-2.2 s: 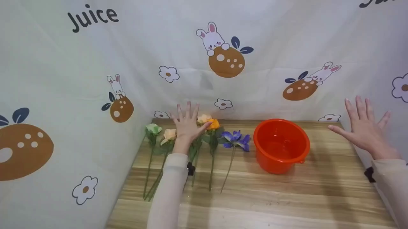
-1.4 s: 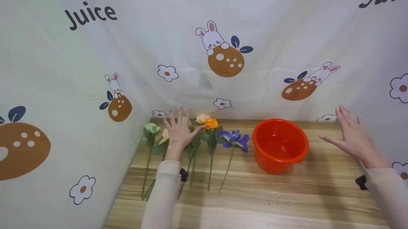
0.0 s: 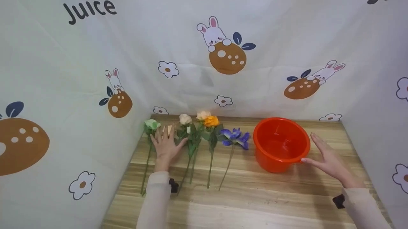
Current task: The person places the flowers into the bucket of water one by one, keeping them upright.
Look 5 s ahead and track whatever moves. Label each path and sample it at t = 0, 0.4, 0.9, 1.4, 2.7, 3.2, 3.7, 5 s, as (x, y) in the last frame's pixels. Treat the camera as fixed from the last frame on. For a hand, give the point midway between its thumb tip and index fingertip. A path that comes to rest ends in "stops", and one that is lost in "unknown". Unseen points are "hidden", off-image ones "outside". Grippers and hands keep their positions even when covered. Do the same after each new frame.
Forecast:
light green rose: (150, 142) (150, 142) (150, 142) (150, 142) (152, 142) (152, 136) (150, 127) (157, 109)
left hand: (177, 134) (168, 140) (154, 149) (147, 155) (149, 160) (148, 156) (148, 147) (161, 132)

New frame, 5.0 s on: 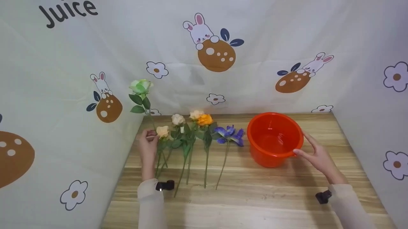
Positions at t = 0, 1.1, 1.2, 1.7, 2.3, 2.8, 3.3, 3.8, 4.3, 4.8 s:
light green rose: (148, 112) (174, 104) (177, 102) (190, 95) (202, 86) (215, 78) (232, 76) (247, 76) (258, 81) (266, 89)
left hand: (154, 135) (180, 128) (183, 127) (195, 120) (206, 113) (218, 107) (232, 105) (246, 105) (257, 109) (263, 114)

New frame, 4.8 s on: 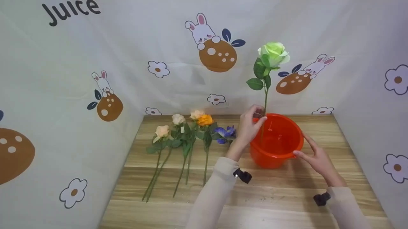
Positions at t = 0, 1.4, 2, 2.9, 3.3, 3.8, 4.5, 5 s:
light green rose: (266, 90) (292, 110) (293, 118) (294, 114) stops
left hand: (264, 115) (281, 136) (277, 141) (278, 138) (273, 131) (265, 120) (248, 112) (227, 111)

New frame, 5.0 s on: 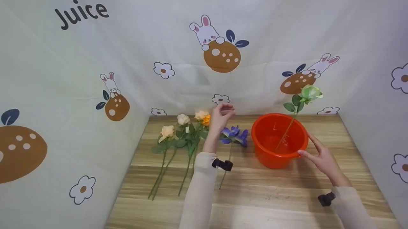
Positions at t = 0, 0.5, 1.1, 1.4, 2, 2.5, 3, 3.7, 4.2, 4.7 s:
peach rose: (166, 150) (166, 150) (166, 150) (166, 150) (166, 150) (166, 150) (166, 150) (166, 150) (163, 150) (157, 145)
left hand: (231, 111) (211, 113) (189, 116) (178, 118) (164, 130) (159, 140) (159, 149) (160, 155) (162, 157) (156, 151)

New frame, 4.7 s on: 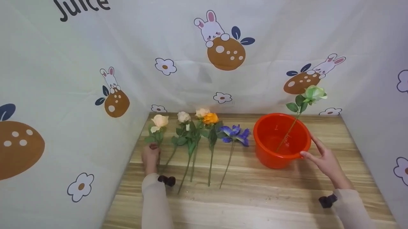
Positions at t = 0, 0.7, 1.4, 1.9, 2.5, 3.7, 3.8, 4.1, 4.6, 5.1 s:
peach rose: (158, 143) (155, 123) (163, 108) (178, 97) (204, 86) (256, 88) (259, 89) (268, 95) (277, 87) (282, 95)
left hand: (156, 148) (152, 128) (160, 113) (175, 103) (201, 92) (253, 96) (255, 97) (264, 103) (273, 95) (277, 102)

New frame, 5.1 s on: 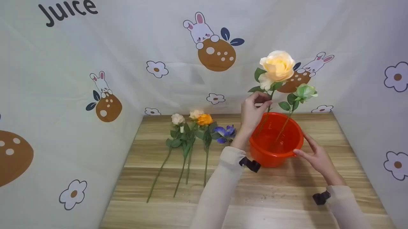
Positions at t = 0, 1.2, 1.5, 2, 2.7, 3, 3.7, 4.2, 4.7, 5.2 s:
peach rose: (272, 95) (275, 115) stops
left hand: (269, 101) (271, 124) (271, 125) (266, 119) (252, 106) (238, 104) (201, 113) (174, 126) (162, 139) (160, 151)

